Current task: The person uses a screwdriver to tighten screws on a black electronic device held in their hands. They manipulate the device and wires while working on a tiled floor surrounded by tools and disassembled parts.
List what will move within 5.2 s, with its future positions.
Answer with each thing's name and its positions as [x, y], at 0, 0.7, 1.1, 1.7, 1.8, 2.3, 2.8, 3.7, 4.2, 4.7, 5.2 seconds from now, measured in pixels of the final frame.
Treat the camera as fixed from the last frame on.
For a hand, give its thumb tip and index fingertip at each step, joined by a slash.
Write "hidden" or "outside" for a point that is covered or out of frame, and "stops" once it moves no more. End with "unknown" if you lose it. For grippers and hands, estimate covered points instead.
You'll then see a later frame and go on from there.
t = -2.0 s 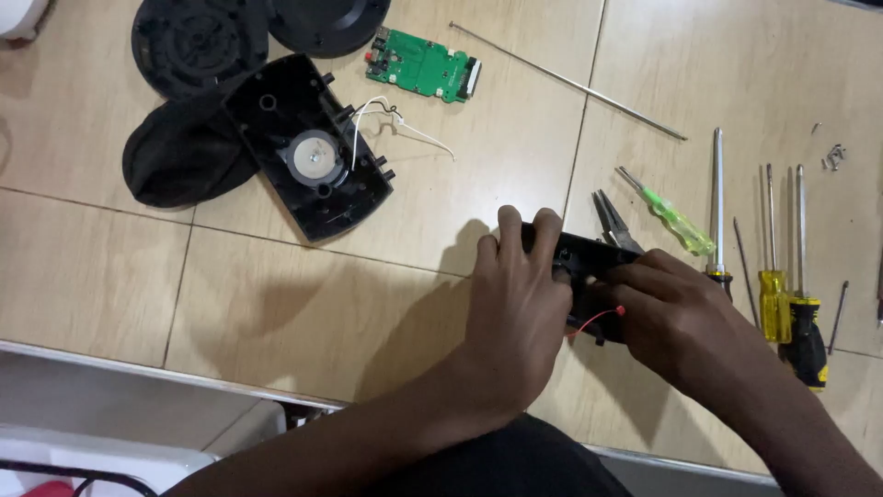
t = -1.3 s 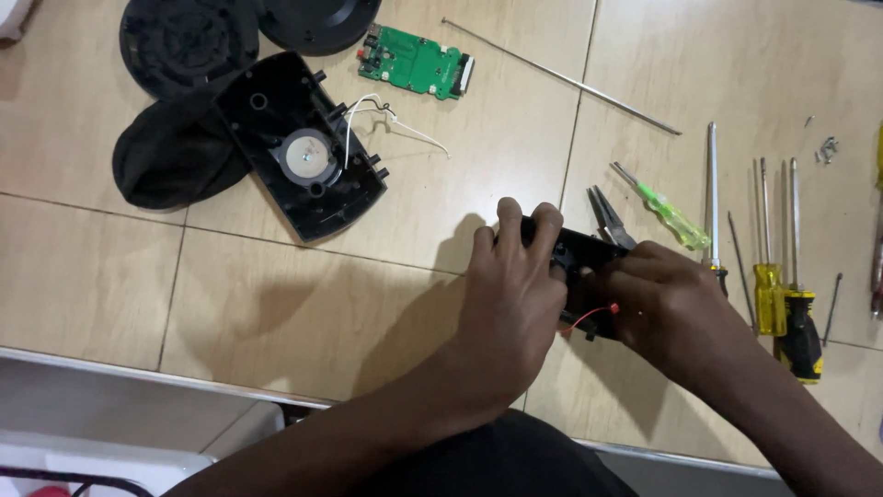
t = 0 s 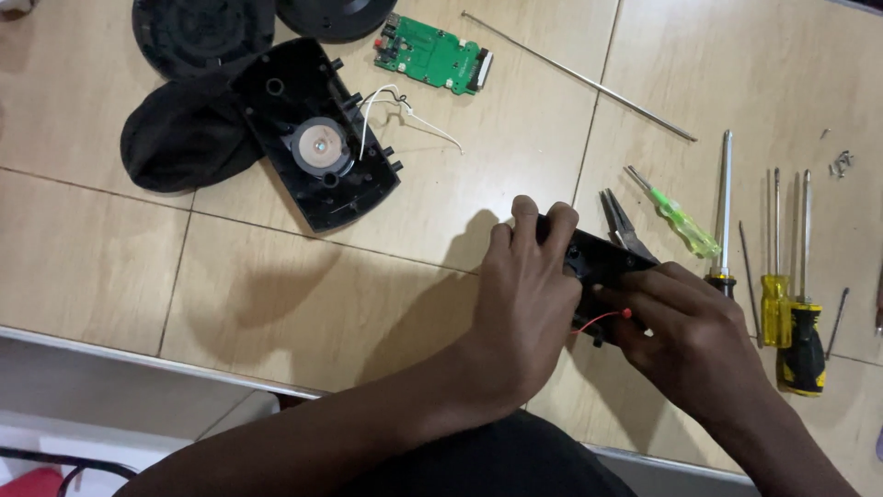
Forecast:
small flat metal blade: hidden hidden hidden hidden hidden [618, 305] [620, 299] [638, 297] [649, 296] [715, 306] [750, 282]
left hand: [546, 295]/[547, 286] [552, 297]/[545, 296] [553, 284]/[548, 287] [551, 298]/[547, 292] [550, 300]/[547, 300] [545, 297]/[541, 297] [559, 300]/[554, 292] [572, 273]/[569, 293] [575, 278]/[579, 283] [587, 302]/[606, 268] [536, 301]/[588, 283]
right hand: [614, 310]/[607, 301] [603, 312]/[603, 292] [619, 305]/[606, 302] [610, 299]/[608, 316] [598, 304]/[607, 318] [628, 308]/[612, 303] [614, 297]/[606, 293] [617, 299]/[602, 298] [661, 293]/[653, 301] [714, 310]/[732, 306] [764, 310]/[774, 302]

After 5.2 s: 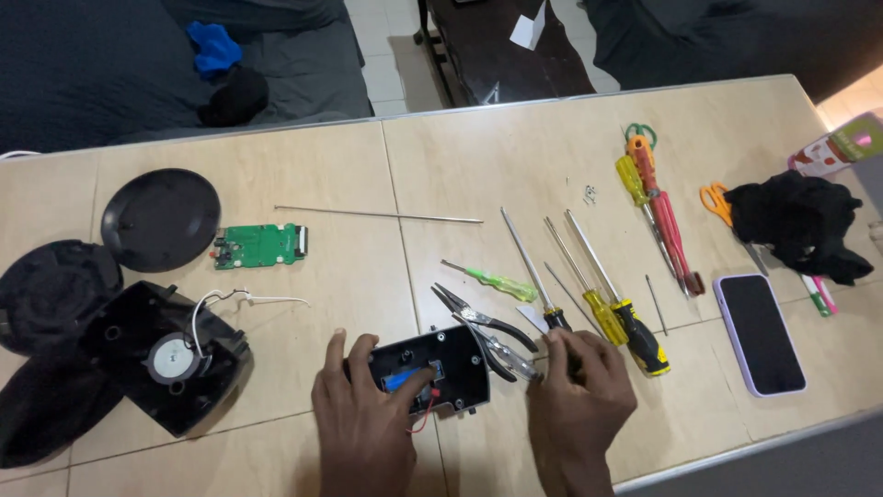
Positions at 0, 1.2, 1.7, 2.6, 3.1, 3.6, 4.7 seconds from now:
thin metal pry tool: [571, 297] hidden hidden [463, 369] stops
small flat metal blade: [535, 320] hidden hidden hidden hidden hidden [500, 325]
left hand: [401, 406]/[429, 373] [414, 384]/[411, 386] [420, 389]/[414, 389] [407, 383]/[407, 383] [430, 407]/[411, 387] [407, 404]/[410, 386] [418, 405]/[411, 390]
right hand: [554, 336]/[556, 327] [558, 306]/[583, 341] [550, 365]/[547, 363] [491, 384]/[466, 368] [484, 381]/[458, 368] [501, 387]/[468, 373] [504, 390]/[461, 377]

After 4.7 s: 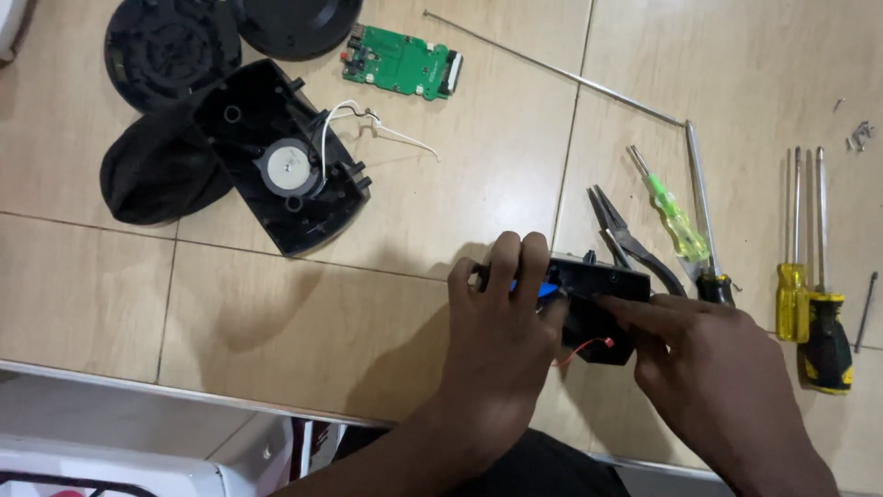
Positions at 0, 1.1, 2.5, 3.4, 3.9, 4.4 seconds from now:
black casing half with blue battery and red wire: [566, 306] [558, 294] [562, 291] [552, 295] [553, 295] [554, 288]
thin metal pry tool: [590, 298] [588, 288] [584, 286] [611, 286] [581, 288] [579, 290]
left hand: [544, 321]/[546, 304] [518, 335]/[546, 302] [552, 307]/[548, 291] [555, 290]/[542, 298] [526, 310]/[527, 306] [533, 296]/[533, 266]
right hand: [657, 345]/[600, 308] [641, 323]/[603, 296] [640, 332]/[597, 306] [669, 327]/[623, 293] [636, 331]/[591, 291] [636, 335]/[579, 290]

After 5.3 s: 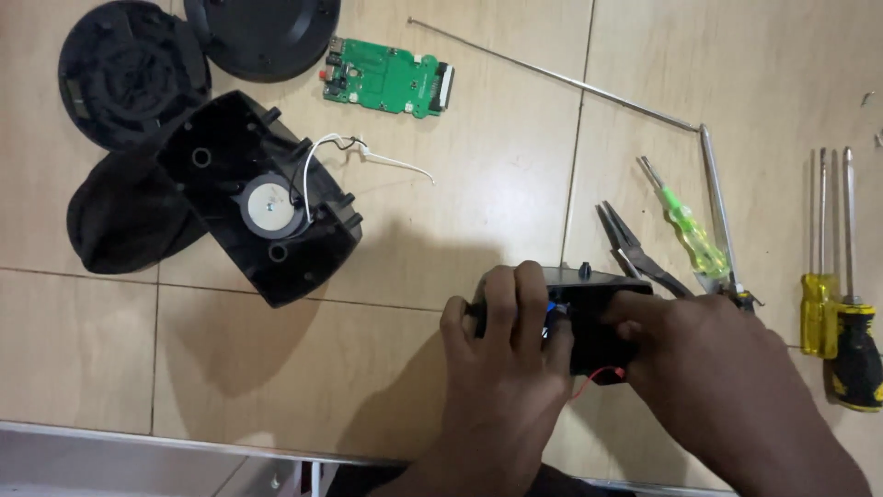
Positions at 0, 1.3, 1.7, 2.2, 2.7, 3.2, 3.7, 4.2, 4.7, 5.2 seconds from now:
black casing half with blue battery and red wire: [571, 323] [572, 321] [575, 328] [579, 324] [581, 312] [579, 321] [557, 311] [580, 349] [590, 347] [582, 340]
thin metal pry tool: hidden [606, 311] [597, 317] hidden hidden hidden hidden [624, 343] [633, 341] hidden
left hand: [542, 318]/[546, 323] [541, 349]/[559, 313] [555, 332]/[558, 320] [565, 363]/[547, 316] [561, 350]/[550, 316] [568, 342]/[556, 316] [544, 353]/[544, 311] [540, 379]/[548, 351] [585, 359]/[562, 350] [584, 361]/[569, 334]
right hand: [630, 349]/[620, 345] [661, 354]/[618, 312] [657, 362]/[602, 316] [647, 373]/[609, 331] [626, 346]/[616, 337] [630, 358]/[616, 364] [596, 337]/[589, 344] [667, 374]/[626, 355] [673, 364]/[643, 347] [619, 359]/[645, 360]

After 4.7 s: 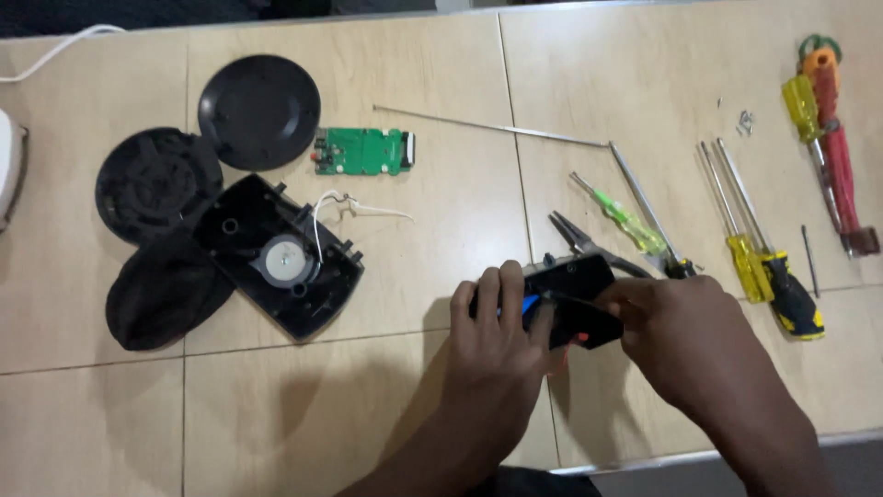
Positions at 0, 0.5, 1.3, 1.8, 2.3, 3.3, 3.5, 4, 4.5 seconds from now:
black casing half with blue battery and red wire: [552, 304] [545, 300] [506, 287] [507, 291] [506, 282] [525, 274] stops
thin metal pry tool: [593, 306] hidden hidden [574, 331] [570, 323] [551, 299] [556, 308] [563, 297] [552, 295]
left hand: [550, 313]/[533, 313] [549, 315]/[535, 299] [514, 321]/[508, 299] [495, 322]/[515, 287] [496, 305]/[503, 294] [501, 295]/[499, 280] [526, 319]/[498, 286] [541, 317]/[498, 269] [538, 327]/[506, 299]
right hand: [628, 315]/[603, 310] [584, 320]/[605, 317] [554, 302]/[540, 299] [589, 329]/[558, 312] [571, 323]/[553, 312] [564, 337]/[552, 314] [569, 334]/[563, 316] [592, 331]/[571, 298] [581, 348]/[559, 297]

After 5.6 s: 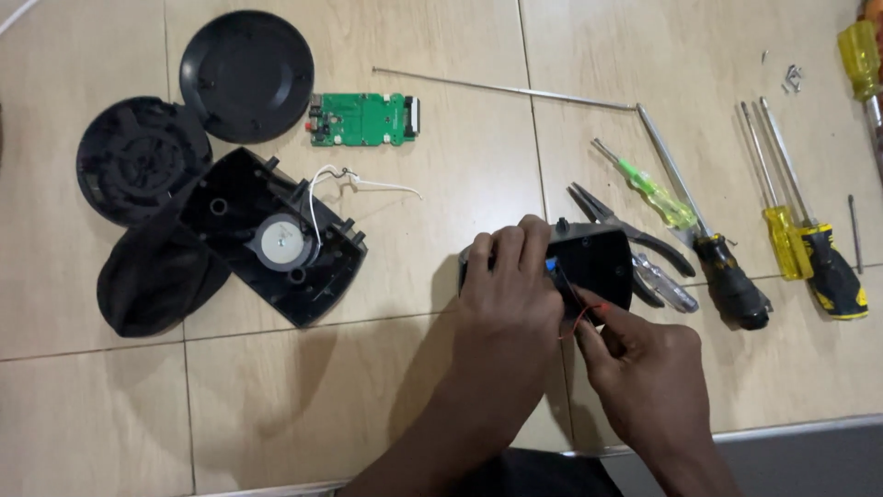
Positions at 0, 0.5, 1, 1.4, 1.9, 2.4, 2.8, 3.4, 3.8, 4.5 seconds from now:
thin metal pry tool: [575, 297] [579, 303] [576, 300] [587, 321] [603, 292] [582, 286] [582, 285] [574, 289] [594, 269] [598, 293]
left hand: [537, 272]/[532, 290] [525, 262]/[529, 277] [522, 262]/[529, 288] [554, 328]/[537, 309] [551, 301]/[546, 322] [542, 298]/[538, 288] [558, 316]/[532, 293] [543, 267]/[535, 300] [536, 299]/[537, 320] [557, 329]/[546, 333]
right hand: [585, 331]/[582, 284] [583, 327]/[581, 288] [579, 325]/[579, 285] [585, 339]/[589, 297] [627, 332]/[609, 294] [611, 311]/[578, 284] [606, 312]/[571, 288] [591, 298]/[605, 355] [607, 301]/[587, 269] [619, 316]/[597, 301]

